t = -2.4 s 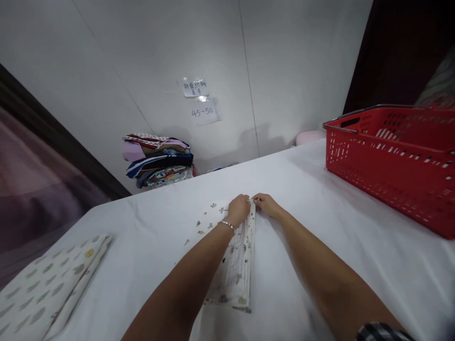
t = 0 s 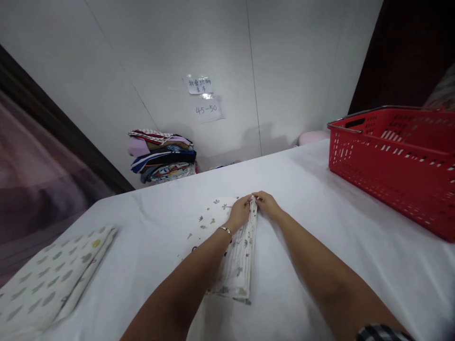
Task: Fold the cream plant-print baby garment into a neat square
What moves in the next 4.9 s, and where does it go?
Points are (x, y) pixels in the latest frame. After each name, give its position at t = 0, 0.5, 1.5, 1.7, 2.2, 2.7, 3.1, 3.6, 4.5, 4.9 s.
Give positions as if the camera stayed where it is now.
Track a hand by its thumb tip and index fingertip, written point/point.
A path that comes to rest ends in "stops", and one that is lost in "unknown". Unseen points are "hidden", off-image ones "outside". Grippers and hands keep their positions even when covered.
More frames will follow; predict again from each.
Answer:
cream plant-print baby garment: (223, 242) (225, 243) (223, 242) (222, 239) (219, 243) (226, 240) (225, 243) (217, 259) (225, 254) (228, 255)
left hand: (248, 203)/(254, 196) (252, 201)/(251, 202) (253, 211)/(255, 203) (251, 218)/(253, 210) (248, 257)/(249, 240) (213, 236)/(211, 224) (200, 243)/(197, 230) (202, 257)/(196, 242) (206, 230)/(204, 222) (230, 202)/(233, 201)
right hand: (256, 201)/(251, 196) (257, 201)/(251, 199) (257, 200)/(252, 199) (259, 199)/(254, 195) (226, 219)/(234, 206) (234, 214)/(244, 201) (232, 215)/(240, 204) (209, 235)/(217, 215) (233, 212)/(234, 204) (240, 202)/(237, 200)

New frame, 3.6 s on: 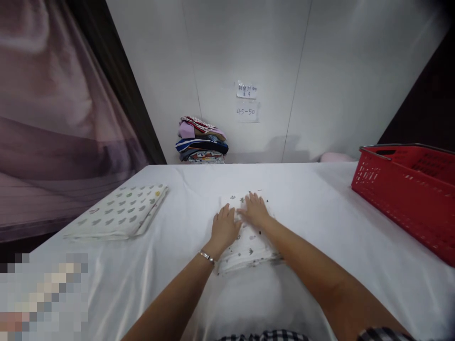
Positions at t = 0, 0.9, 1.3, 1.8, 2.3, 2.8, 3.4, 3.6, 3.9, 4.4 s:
left hand: (238, 221)/(233, 210) (240, 205)/(237, 199) (261, 189)/(262, 190) (261, 190)/(264, 193) (261, 189)/(263, 192) (262, 188)/(265, 189) (262, 191)/(263, 189) (262, 192)/(263, 192) (264, 191)/(263, 194) (263, 189)/(263, 190)
right hand: (243, 209)/(249, 197) (262, 198)/(262, 193) (268, 192)/(264, 191) (266, 192)/(263, 192) (267, 193)/(263, 192) (266, 193)/(263, 190) (267, 192)/(264, 187) (267, 192)/(264, 187) (271, 184)/(269, 180) (266, 180)/(262, 176)

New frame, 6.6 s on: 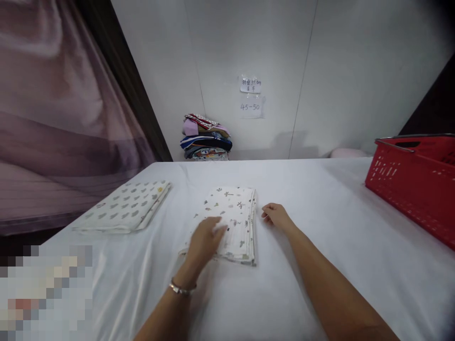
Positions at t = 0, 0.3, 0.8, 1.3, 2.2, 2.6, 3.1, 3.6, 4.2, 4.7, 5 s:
cream plant-print baby garment: (225, 221) (224, 221) (228, 221) (228, 220) (226, 219) (226, 220) (224, 225) (222, 224) (259, 226) (254, 230) (254, 227)
left hand: (223, 225)/(220, 218) (251, 229)/(244, 223) (245, 226)/(244, 225) (250, 226)/(244, 222) (253, 234)/(249, 228) (250, 255)/(254, 231) (245, 269)/(253, 247) (246, 273)/(254, 251) (217, 262)/(236, 245) (224, 256)/(230, 247) (236, 250)/(241, 244)
right hand: (264, 209)/(263, 211) (257, 214)/(258, 216) (254, 223)/(255, 225) (254, 225)/(255, 226) (254, 225)/(254, 227) (257, 217)/(257, 218) (269, 203)/(267, 201) (249, 197)/(251, 198) (298, 241)/(308, 246) (285, 249)/(281, 244) (278, 250)/(273, 245)

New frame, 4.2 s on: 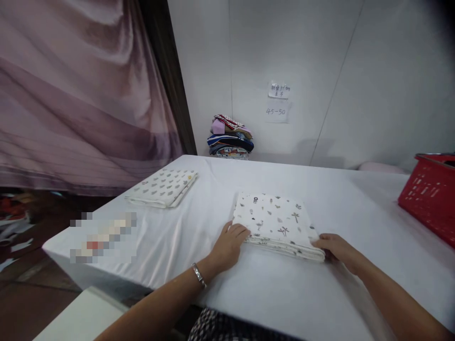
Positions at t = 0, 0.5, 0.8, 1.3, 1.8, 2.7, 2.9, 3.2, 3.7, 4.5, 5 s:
left hand: (234, 244)/(251, 234) (241, 240)/(247, 233) (252, 238)/(257, 233) (255, 237)/(258, 233) (255, 235)/(258, 233) (257, 240)/(259, 238) (257, 241)/(259, 238) (255, 242)/(259, 244) (223, 232)/(227, 231) (230, 236)/(231, 237) (231, 236)/(231, 239)
right hand: (312, 243)/(323, 249) (299, 245)/(295, 241) (292, 245)/(287, 241) (293, 245)/(287, 242) (292, 249)/(286, 241) (295, 248)/(288, 244) (295, 249)/(288, 245) (294, 253)/(287, 244) (277, 260)/(270, 240) (239, 233)/(237, 235) (242, 230)/(240, 235)

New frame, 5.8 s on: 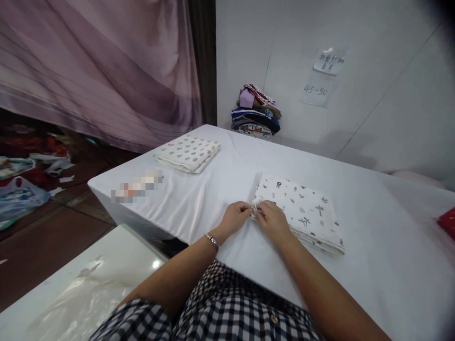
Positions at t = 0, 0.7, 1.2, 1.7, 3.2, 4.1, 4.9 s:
right hand: (256, 210)/(256, 213) (260, 207)/(262, 211) (262, 208)/(262, 211) (258, 212)/(258, 213) (257, 211)/(254, 210) (350, 249)/(342, 243) (333, 230)/(344, 241)

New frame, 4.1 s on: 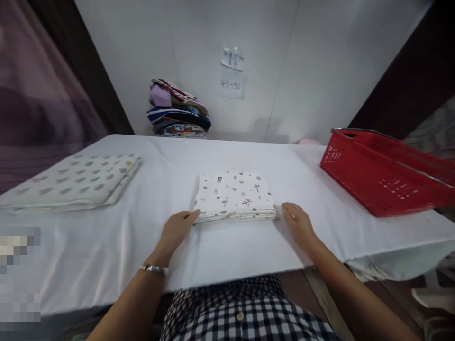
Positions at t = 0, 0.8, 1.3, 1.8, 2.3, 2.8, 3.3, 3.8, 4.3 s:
left hand: (199, 211)/(193, 225) (201, 211)/(194, 225) (203, 213)/(195, 225) (203, 213)/(197, 204) (202, 214)/(203, 210) (202, 214)/(203, 210) (211, 211)/(212, 209) (228, 211)/(229, 214) (229, 216)/(230, 214)
right hand: (282, 210)/(277, 208) (269, 201)/(278, 206) (273, 205)/(279, 214) (277, 212)/(274, 205) (277, 211)/(275, 211) (277, 214)/(279, 215) (275, 213)/(270, 208) (269, 209)/(263, 210) (269, 214)/(263, 212)

